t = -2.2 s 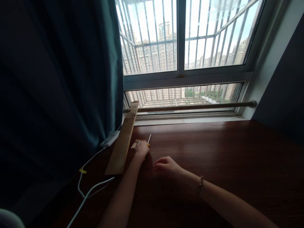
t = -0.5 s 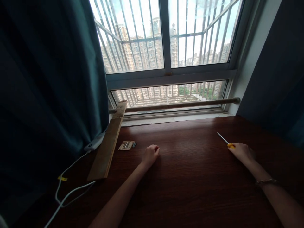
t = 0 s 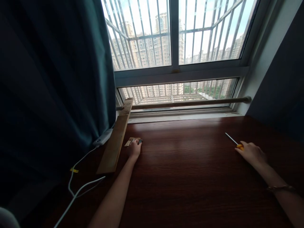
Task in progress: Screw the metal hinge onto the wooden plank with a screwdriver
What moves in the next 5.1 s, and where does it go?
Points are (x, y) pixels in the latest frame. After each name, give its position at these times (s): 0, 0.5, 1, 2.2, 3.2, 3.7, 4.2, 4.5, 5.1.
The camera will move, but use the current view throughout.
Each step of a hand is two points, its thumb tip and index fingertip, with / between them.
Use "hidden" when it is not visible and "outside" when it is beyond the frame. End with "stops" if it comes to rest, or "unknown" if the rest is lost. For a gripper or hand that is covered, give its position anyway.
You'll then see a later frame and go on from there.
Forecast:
bunch of metal screws: (140, 141) (141, 141) (144, 142) (153, 142) (186, 151) (186, 149) (187, 150) (186, 150) (196, 145)
left hand: (141, 143)/(138, 142) (142, 142)/(140, 141) (142, 143)/(142, 144) (152, 144)/(152, 145) (184, 152)/(185, 151) (186, 152)/(185, 151) (187, 152)/(187, 152) (188, 154)/(190, 156) (191, 160)/(194, 156)
right hand: (236, 148)/(240, 144) (235, 147)/(238, 145) (235, 147)/(238, 144) (158, 143)/(157, 143) (187, 151)/(187, 149) (187, 152)/(185, 149) (186, 151)/(185, 150) (186, 152)/(185, 151) (196, 146)/(196, 147)

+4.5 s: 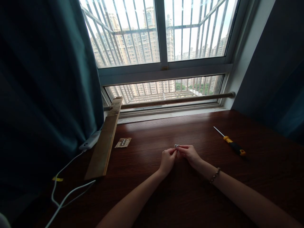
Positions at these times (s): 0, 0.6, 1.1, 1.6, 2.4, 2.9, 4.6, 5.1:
bunch of metal screws: (177, 146) (186, 140) (219, 139) (218, 140) (218, 142) stops
small wooden block: (123, 143) (123, 143) (123, 143) (123, 143) (123, 143) (123, 142) (142, 151) (142, 151)
left hand: (179, 150)/(181, 152) (182, 155)/(185, 151) (182, 156)/(186, 154) (182, 157)/(186, 155) (179, 154)/(182, 152) (134, 142)/(123, 139) unknown
right hand: (177, 148)/(176, 147) (187, 142)/(187, 142) (220, 140)/(220, 140) (218, 141)/(220, 140) (209, 138)/(209, 137) (183, 157)/(182, 159) (125, 159)/(129, 159) (100, 165)/(110, 157)

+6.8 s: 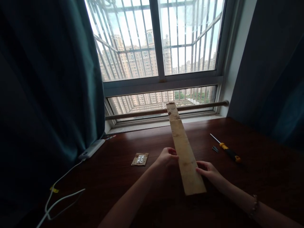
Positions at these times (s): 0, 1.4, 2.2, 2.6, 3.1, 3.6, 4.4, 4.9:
small wooden block: (140, 159) (141, 159) (141, 160) (151, 153) (169, 136) (169, 137) (164, 137) (166, 135)
metal hinge: (141, 159) (140, 158) (140, 160) (149, 153) (169, 137) (171, 136) (168, 139) (171, 135)
left hand: (181, 158)/(178, 153) (142, 162)/(141, 149) (143, 168)/(142, 155) (154, 161)/(151, 148) (170, 141)/(165, 129) (166, 136)/(169, 137) (165, 140)/(165, 139) (171, 138)/(169, 137)
right hand: (195, 168)/(192, 164) (178, 157)/(180, 144) (179, 158)/(181, 145) (163, 157)/(164, 154) (170, 141)/(172, 137) (172, 139)/(171, 136) (169, 144)/(165, 140) (174, 140)/(172, 140)

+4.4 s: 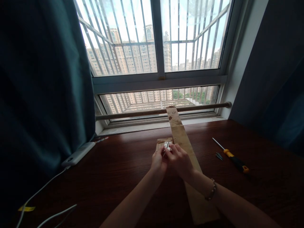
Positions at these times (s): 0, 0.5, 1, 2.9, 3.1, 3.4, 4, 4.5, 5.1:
metal hinge: (168, 146) (172, 142) stops
left hand: (164, 147)/(164, 146) (172, 144)/(169, 143) stops
right hand: (169, 152)/(165, 148) (175, 146)/(172, 147) (177, 148)/(172, 143) unknown

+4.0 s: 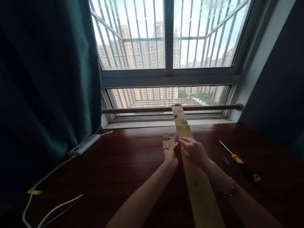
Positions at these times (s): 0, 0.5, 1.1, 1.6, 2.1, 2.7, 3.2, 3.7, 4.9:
metal screw: hidden hidden hidden hidden (203, 135) (181, 137) (179, 137) (180, 139) (180, 139)
right hand: (184, 145)/(179, 141) (230, 155)/(228, 154) (227, 153)/(222, 152) (226, 156)/(223, 154) (203, 137)/(203, 135) (182, 136)/(180, 135) (181, 138)/(177, 135) stops

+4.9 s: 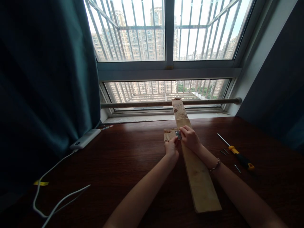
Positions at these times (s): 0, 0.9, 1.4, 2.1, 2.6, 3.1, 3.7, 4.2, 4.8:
metal screw: (237, 168) (234, 167) (181, 128) (179, 127) (178, 128) (177, 129) (177, 130) (176, 131) hidden
right hand: (181, 132)/(178, 130) (237, 166)/(237, 169) (182, 127)/(181, 125) (180, 128)/(177, 126) (179, 130)/(174, 125) (179, 129)/(174, 123) (179, 131)/(174, 123) (179, 131)/(175, 126) (183, 127)/(181, 117)

